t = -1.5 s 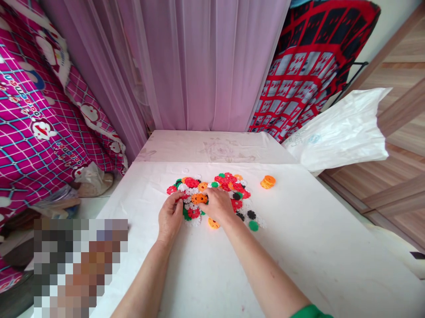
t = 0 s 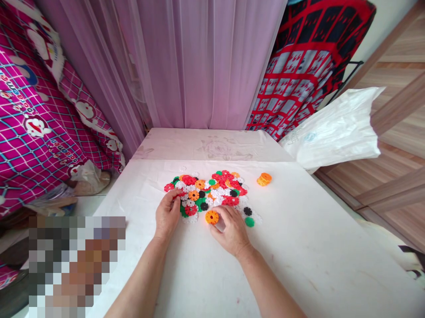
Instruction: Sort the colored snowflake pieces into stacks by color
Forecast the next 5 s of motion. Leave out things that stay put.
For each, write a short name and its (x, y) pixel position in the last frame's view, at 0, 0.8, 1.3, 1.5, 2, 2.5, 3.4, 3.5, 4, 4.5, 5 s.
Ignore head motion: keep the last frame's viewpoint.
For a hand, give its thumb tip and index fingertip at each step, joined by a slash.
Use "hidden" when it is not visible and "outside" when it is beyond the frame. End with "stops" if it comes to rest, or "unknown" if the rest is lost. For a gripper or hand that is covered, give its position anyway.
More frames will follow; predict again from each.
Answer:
orange snowflake piece: hidden hidden (213, 196) (213, 196) (213, 196) (214, 196) (213, 212) (212, 214) stops
right hand: (215, 223)/(212, 213) (214, 218)/(212, 208) (222, 202)/(217, 198) (224, 201)/(221, 198) (215, 200)/(210, 193) (216, 201)/(211, 191) (217, 218)/(212, 196) (216, 220)/(210, 199) (214, 221)/(208, 200) (225, 209)/(219, 203) (230, 185)/(229, 175)

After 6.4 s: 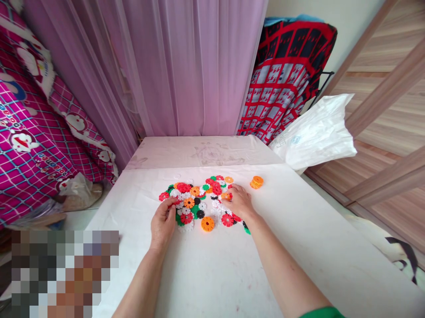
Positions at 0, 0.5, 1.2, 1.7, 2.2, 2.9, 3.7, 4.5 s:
orange snowflake piece: (226, 195) (212, 220) (208, 223) (208, 223) (208, 223) hidden hidden hidden
orange snowflake piece: (228, 179) (228, 179) (228, 179) (228, 179) (228, 179) (210, 219) (208, 222) (208, 223)
right hand: (224, 199)/(226, 194) (213, 227)/(210, 217) (210, 228)/(208, 220) (224, 200)/(221, 198) (228, 181)/(228, 177) (213, 226)/(210, 207) (212, 228)/(206, 209) (214, 215)/(211, 210)

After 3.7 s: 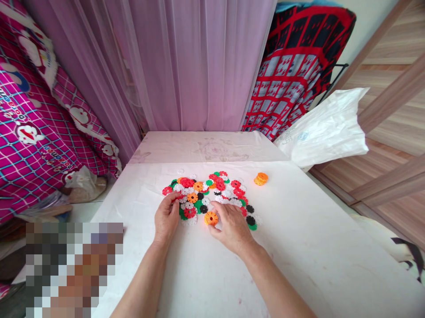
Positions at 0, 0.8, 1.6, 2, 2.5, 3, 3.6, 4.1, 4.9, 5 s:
orange snowflake piece: hidden hidden hidden hidden (223, 188) (226, 187) (222, 188) (212, 216) stops
right hand: (215, 223)/(209, 204) (218, 210)/(214, 205) (221, 187)/(219, 183) (218, 186)/(216, 178) (227, 195)/(223, 193) (227, 190)/(227, 187) (221, 195)/(221, 180) (216, 223)/(209, 204) stops

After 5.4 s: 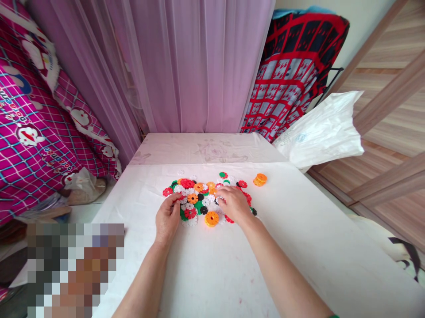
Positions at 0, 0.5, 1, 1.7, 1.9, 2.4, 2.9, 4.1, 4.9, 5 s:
orange snowflake piece: (213, 191) (213, 191) (217, 211) (212, 217) (212, 218) (212, 218) (212, 218) (212, 218) hidden hidden
orange snowflake piece: (211, 185) (211, 185) (211, 185) (211, 185) (211, 185) (211, 184) (211, 187) (220, 206) (214, 213) (214, 214)
left hand: (177, 202)/(180, 197) (174, 201)/(177, 196) (176, 202)/(178, 196) (176, 202)/(179, 197) (176, 202)/(179, 196) (175, 201)/(178, 196) (176, 202)/(178, 196) (197, 203)/(198, 204) (217, 212)/(210, 219) (218, 212)/(211, 219)
right hand: (219, 200)/(214, 199) (213, 196)/(213, 192) (219, 216)/(215, 209) (214, 222)/(210, 213) (220, 206)/(215, 201) (212, 190)/(208, 183) (210, 192)/(212, 187) (225, 204)/(224, 203) (213, 221)/(209, 206) (213, 220)/(209, 207)

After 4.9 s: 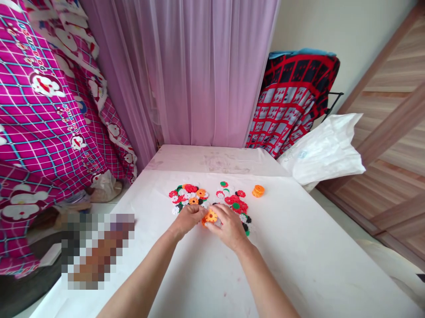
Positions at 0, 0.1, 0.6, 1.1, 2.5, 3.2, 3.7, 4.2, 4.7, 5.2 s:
orange snowflake piece: (201, 193) (201, 193) (201, 193) (201, 193) (201, 193) (206, 194) (213, 216) (210, 220) stops
left hand: (211, 211)/(205, 218) (212, 211)/(206, 219) (180, 202)/(183, 201) (178, 202)/(179, 199) (176, 203)/(177, 199) (173, 200)/(174, 197) stops
right hand: (209, 221)/(207, 207) (209, 221)/(207, 209) (210, 219)/(211, 211) (206, 222)/(207, 214) (211, 220)/(219, 223) (205, 199)/(202, 194) (212, 219)/(210, 213) (211, 224)/(207, 212) (211, 220)/(208, 211) (198, 208)/(199, 201)

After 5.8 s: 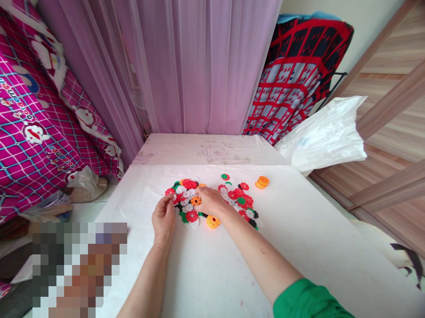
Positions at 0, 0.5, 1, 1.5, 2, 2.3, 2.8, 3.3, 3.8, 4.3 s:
orange snowflake piece: (196, 201) (216, 216) (215, 219) stops
orange snowflake piece: (202, 185) (202, 185) (202, 185) (202, 185) (202, 185) (202, 185) (202, 185) (203, 188) (205, 189) (218, 216)
right hand: (198, 207)/(197, 196) (217, 223)/(216, 213) (218, 226)/(215, 218) (219, 207)/(217, 205) (186, 196)/(182, 183) (192, 198)/(186, 193) (214, 192)/(210, 192) (204, 195)/(200, 189) (204, 196)/(203, 187) (222, 223)/(215, 207)

